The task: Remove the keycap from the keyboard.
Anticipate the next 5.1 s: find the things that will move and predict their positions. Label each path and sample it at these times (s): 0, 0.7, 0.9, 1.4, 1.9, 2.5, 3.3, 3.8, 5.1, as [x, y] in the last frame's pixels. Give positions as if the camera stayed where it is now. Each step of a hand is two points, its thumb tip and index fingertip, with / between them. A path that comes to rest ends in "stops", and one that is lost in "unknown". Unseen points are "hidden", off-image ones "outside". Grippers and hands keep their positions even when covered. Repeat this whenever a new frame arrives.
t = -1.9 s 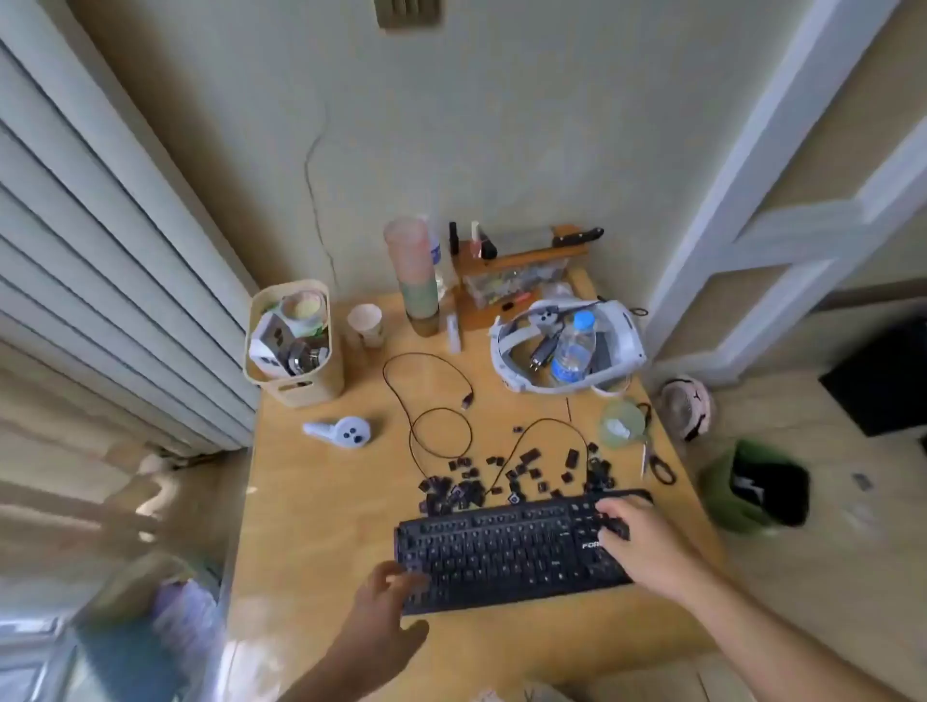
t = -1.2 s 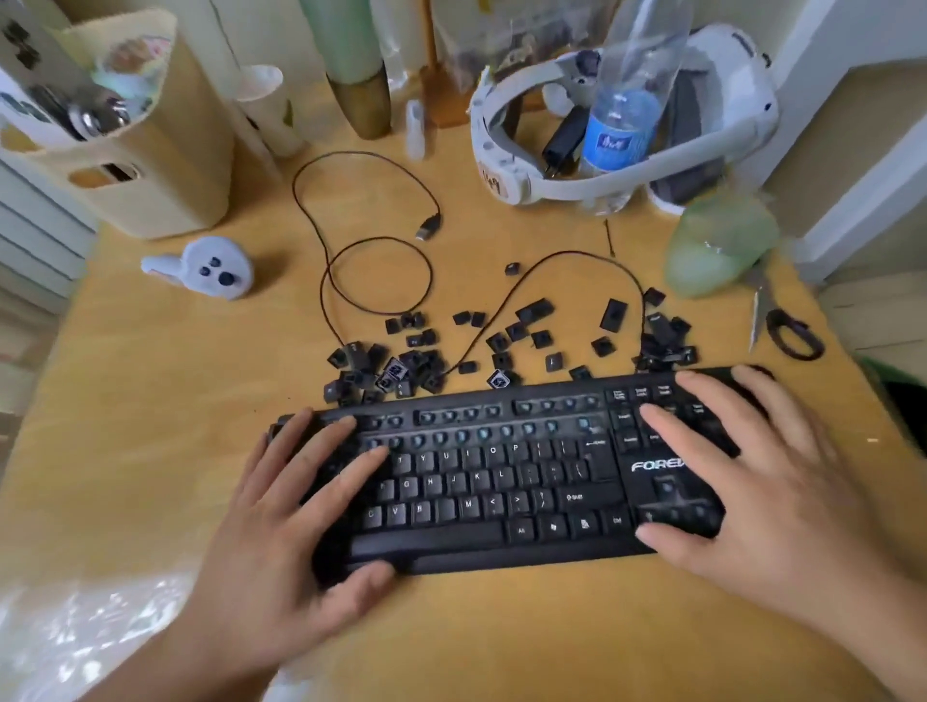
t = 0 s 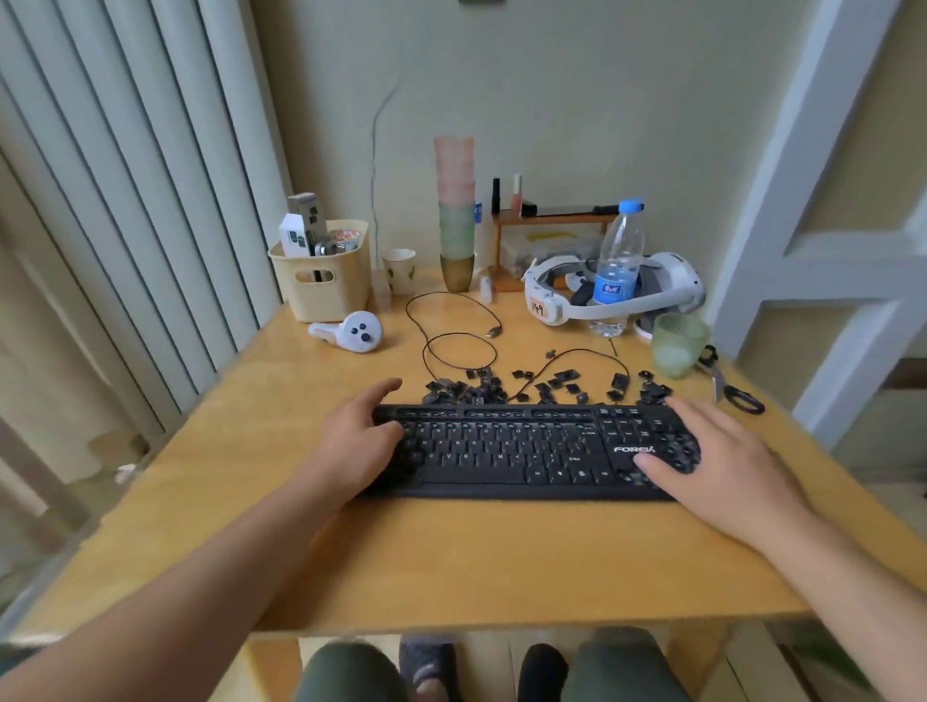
wide black Shift keycap: hidden hidden hidden hidden [447, 357] [429, 378] [349, 441] [351, 440] [350, 455]
left hand: [394, 425]/[404, 379] [432, 383]/[432, 381] [432, 391]/[429, 387] [420, 383]/[419, 382] [414, 378]/[414, 361] [420, 389]/[420, 370] [340, 452]/[350, 430] [328, 445]/[337, 423] [333, 455]/[335, 447]
right hand: [638, 449]/[669, 392] [499, 384]/[458, 402] [490, 392]/[464, 404] [441, 378]/[447, 374] [441, 361]/[443, 346] [436, 390]/[432, 365] [350, 442]/[351, 437] [362, 435]/[356, 434] [359, 448]/[355, 457]

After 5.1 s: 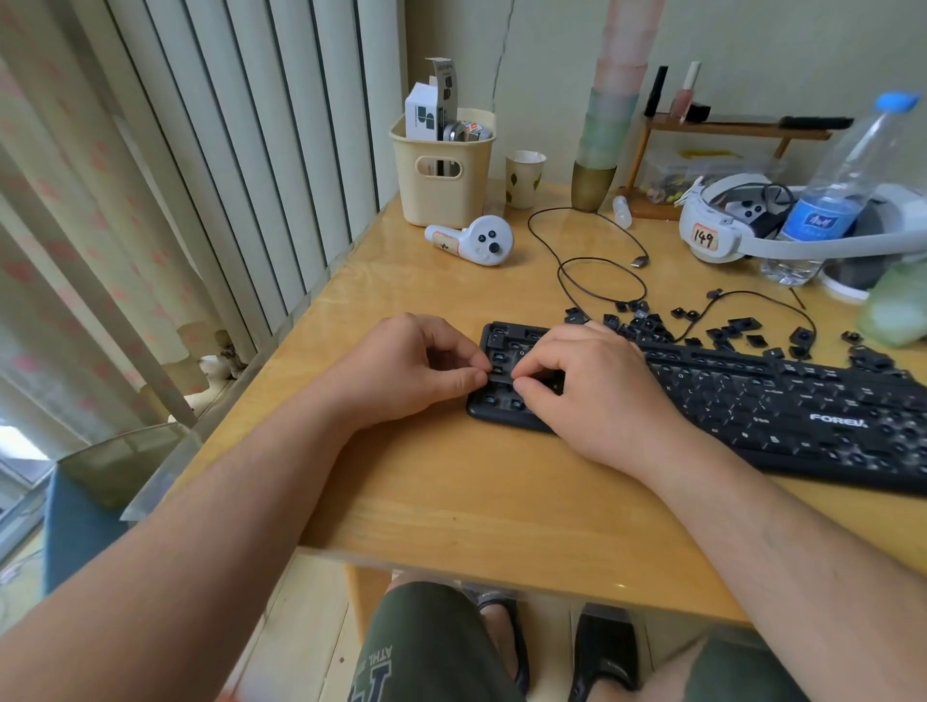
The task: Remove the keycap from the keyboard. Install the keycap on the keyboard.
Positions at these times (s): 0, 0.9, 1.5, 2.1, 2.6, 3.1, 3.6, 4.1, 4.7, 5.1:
black Ctrl keycap: hidden hidden hidden hidden [577, 314] [550, 314] [519, 363] [489, 393] stops
left hand: [483, 377]/[486, 368] [496, 367]/[483, 370] [495, 369]/[482, 367] [553, 290]/[544, 295] [573, 319]/[568, 318] [544, 317]/[541, 318] [469, 354]/[474, 350] [477, 398]/[478, 389] [484, 390]/[487, 385] [483, 389]/[485, 388]
right hand: [517, 372]/[511, 383] [503, 372]/[525, 375] [534, 357]/[553, 370] [623, 301]/[609, 299] [578, 315]/[573, 317] [552, 321]/[552, 302] [512, 375]/[512, 358] [484, 393]/[488, 383] [492, 388]/[489, 394] [486, 387]/[517, 389]

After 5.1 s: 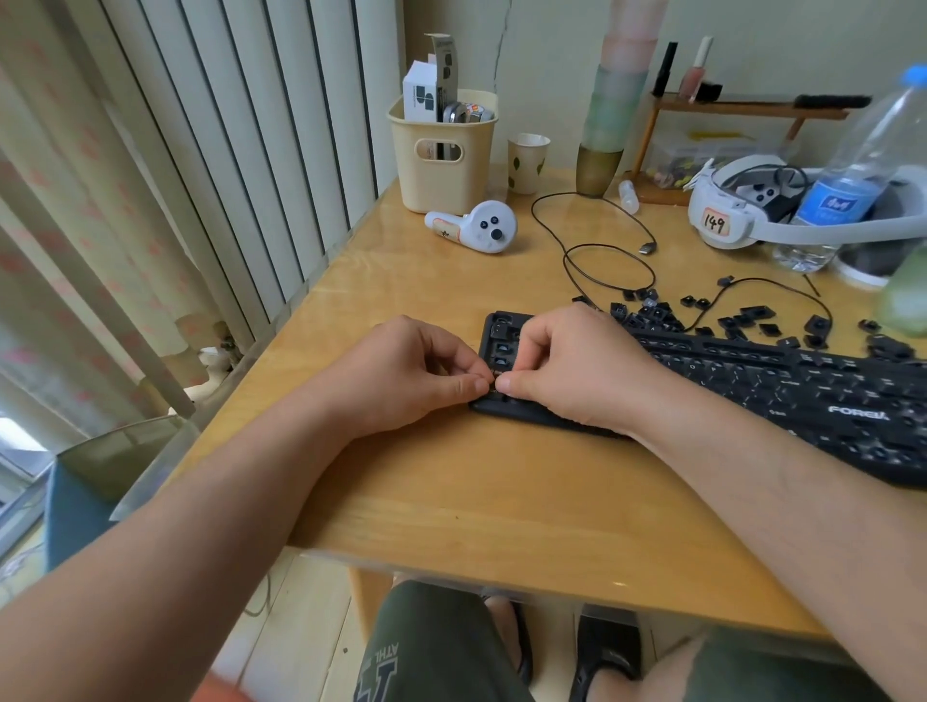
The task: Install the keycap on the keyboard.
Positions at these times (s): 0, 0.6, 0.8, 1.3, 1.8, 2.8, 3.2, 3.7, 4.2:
small black keycap: hidden hidden hidden hidden [553, 268] [541, 278] [540, 279] [546, 308] [518, 325]
left hand: [486, 382]/[488, 381] [466, 375]/[479, 364] [468, 366]/[480, 354] [484, 278]/[507, 277] [548, 286]/[547, 249] [536, 290]/[537, 263] [530, 289]/[535, 265] [478, 284]/[499, 278] [516, 314]/[514, 300]
right hand: [489, 380]/[522, 381] [483, 379]/[516, 376] [490, 375]/[520, 372] [571, 300]/[571, 301] [555, 263]/[542, 263] [551, 280]/[545, 260] [543, 293]/[540, 264] [543, 314]/[549, 309] [518, 335]/[519, 328]

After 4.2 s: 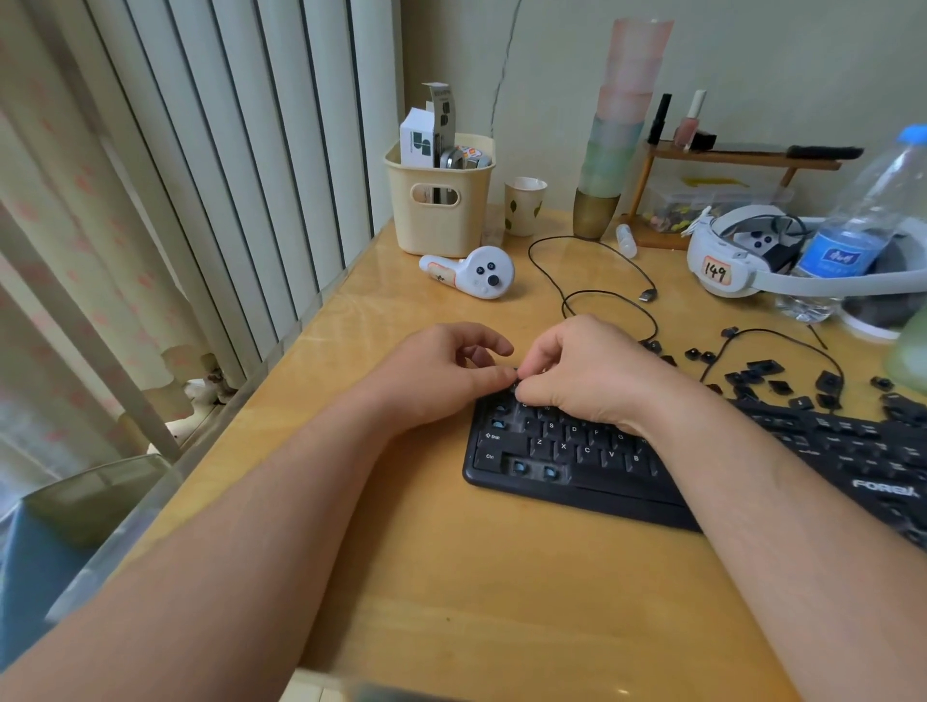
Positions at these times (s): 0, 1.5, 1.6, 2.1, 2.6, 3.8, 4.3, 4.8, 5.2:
left hand: [515, 371]/[512, 355] [501, 373]/[516, 353] [506, 377]/[517, 356] [510, 380]/[518, 348] [490, 372]/[512, 348] [515, 381]/[513, 363] stops

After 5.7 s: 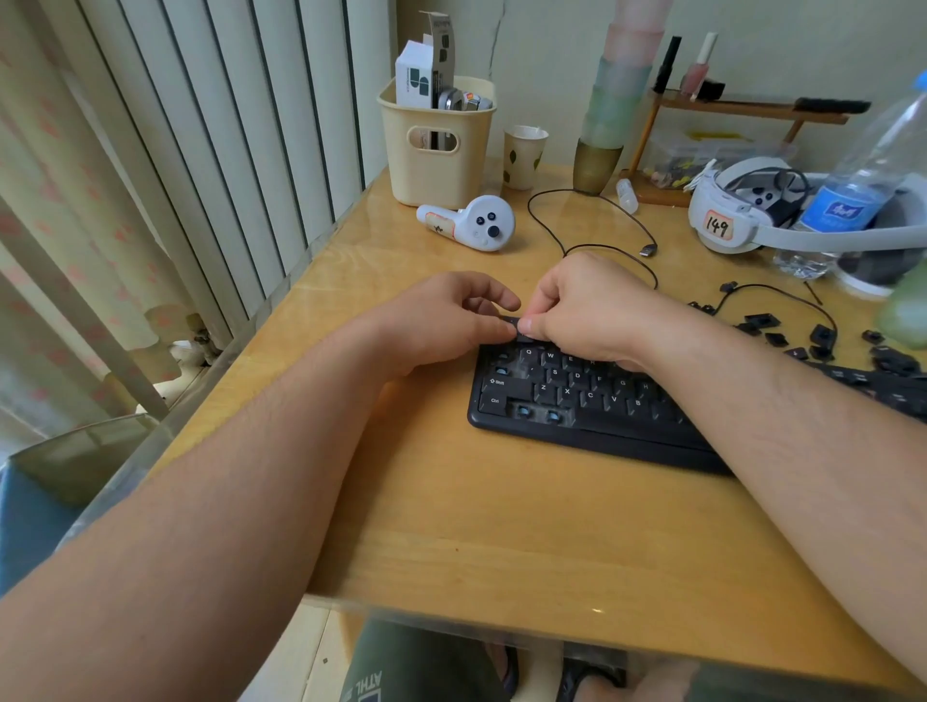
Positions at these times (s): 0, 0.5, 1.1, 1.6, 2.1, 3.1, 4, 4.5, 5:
small black keycap: hidden hidden hidden hidden hidden [624, 265] [606, 265] [573, 290] [542, 335]
left hand: [508, 332]/[517, 311] [513, 346]/[513, 328] [516, 333]/[509, 329] [530, 335]/[520, 306] [578, 276]/[581, 266] [623, 278]/[622, 258] [587, 258]/[576, 236] [560, 269]/[558, 255] [537, 327]/[536, 327]
right hand: [518, 325]/[526, 333] [514, 328]/[525, 335] [516, 336]/[529, 327] [642, 288]/[641, 288] [628, 281]/[618, 288] [626, 266]/[615, 258] [601, 283]/[609, 256] [563, 300]/[572, 291] [534, 350]/[543, 339]

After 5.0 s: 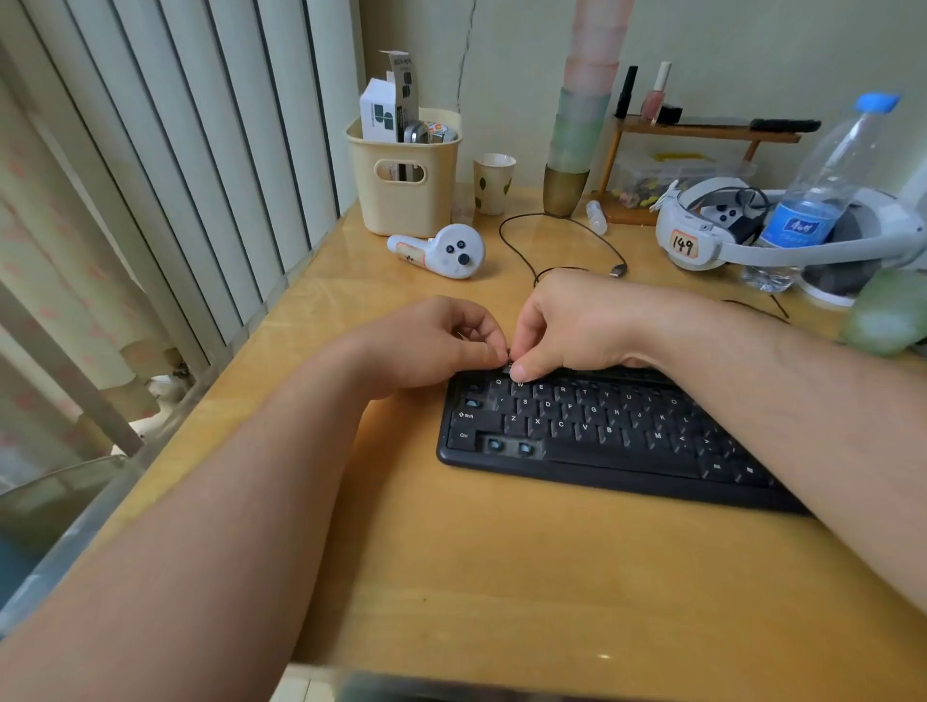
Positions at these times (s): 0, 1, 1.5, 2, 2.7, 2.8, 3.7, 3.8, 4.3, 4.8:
left hand: [506, 356]/[505, 356] [508, 373]/[502, 370] [503, 371]/[499, 367] [470, 353]/[489, 350] [503, 370]/[500, 367] [503, 371]/[500, 368] [507, 372]/[500, 367] [505, 373]/[501, 367] [502, 370]/[502, 367] [503, 364]/[501, 365]
right hand: [505, 379]/[513, 367] [523, 374]/[527, 369] [512, 379]/[526, 371] [527, 358]/[516, 354] [504, 373]/[514, 374] [504, 367]/[514, 370] [507, 354]/[509, 363] [508, 359]/[507, 366] [505, 360]/[516, 361] [520, 354]/[519, 358]

